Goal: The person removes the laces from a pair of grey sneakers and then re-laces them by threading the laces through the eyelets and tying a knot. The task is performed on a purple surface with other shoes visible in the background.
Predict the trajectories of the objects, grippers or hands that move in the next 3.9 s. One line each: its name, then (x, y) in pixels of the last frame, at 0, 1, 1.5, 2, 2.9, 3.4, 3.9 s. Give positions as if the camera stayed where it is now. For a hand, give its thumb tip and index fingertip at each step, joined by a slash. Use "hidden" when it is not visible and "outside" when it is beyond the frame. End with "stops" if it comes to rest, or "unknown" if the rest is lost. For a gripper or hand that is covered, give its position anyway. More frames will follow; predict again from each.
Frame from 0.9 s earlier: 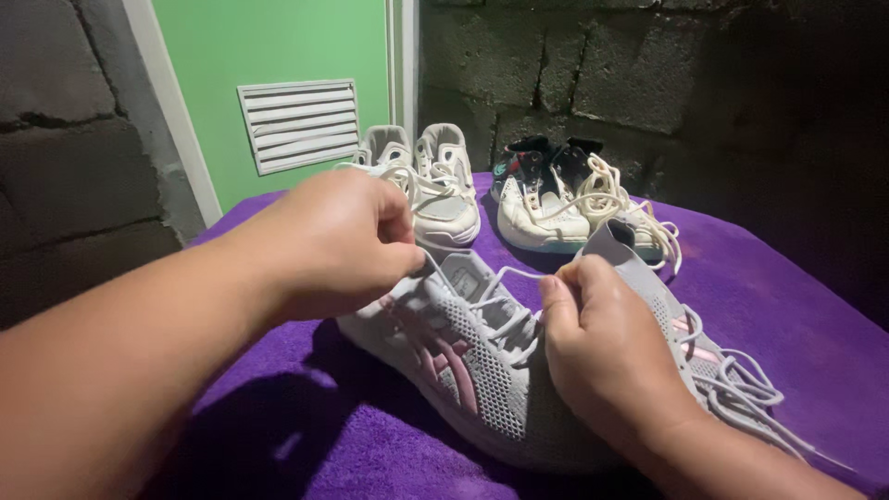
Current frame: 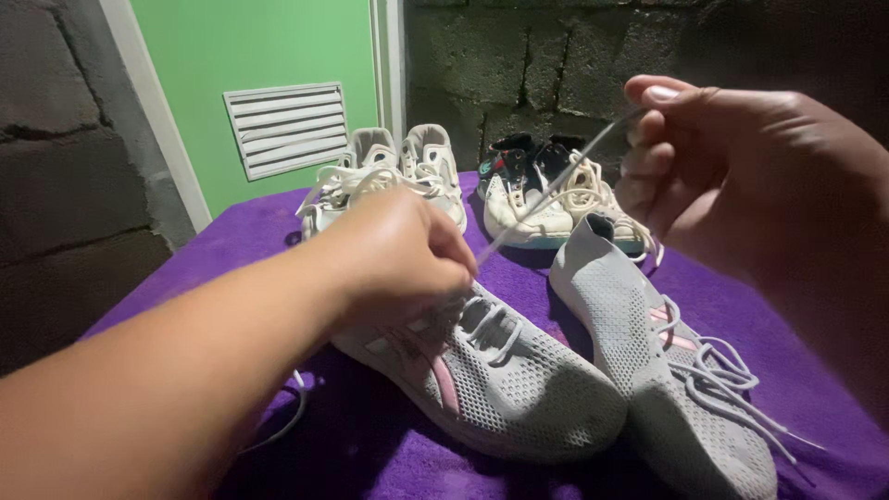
grey knit sneaker with pink stripes: (475, 368) (480, 363) (485, 379) (487, 386) (471, 396) (470, 392) (466, 385)
grey shoelace: (497, 285) (487, 317) (467, 311) (477, 315) (467, 323) stops
left hand: (472, 281)/(474, 275) (457, 272)/(459, 284) (466, 275)/(473, 319) (468, 277)/(476, 314) (468, 295)/(467, 311) (467, 298)/(475, 320) (459, 288)/(465, 311)
right hand: (651, 113)/(635, 99) (563, 264)/(550, 280) (496, 291)/(494, 291) (495, 301)/(495, 304) (490, 313)/(495, 331) (481, 318)/(492, 333) (488, 310)/(493, 318)

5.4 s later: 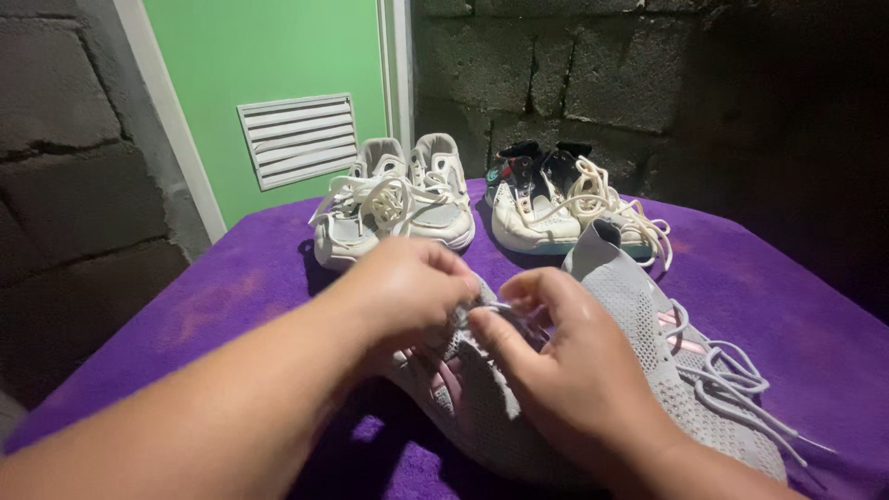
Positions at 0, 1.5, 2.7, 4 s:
grey knit sneaker with pink stripes: (475, 389) (481, 366) (493, 381) (500, 356)
grey shoelace: (493, 311) (537, 297) (508, 342) (504, 318)
left hand: (477, 289)/(476, 294) (558, 227)/(585, 182) (484, 326)/(506, 296) (474, 256)/(480, 267)
right hand: (479, 324)/(512, 303) (571, 254)/(546, 250) (531, 322)/(534, 286) (531, 292)/(516, 287)

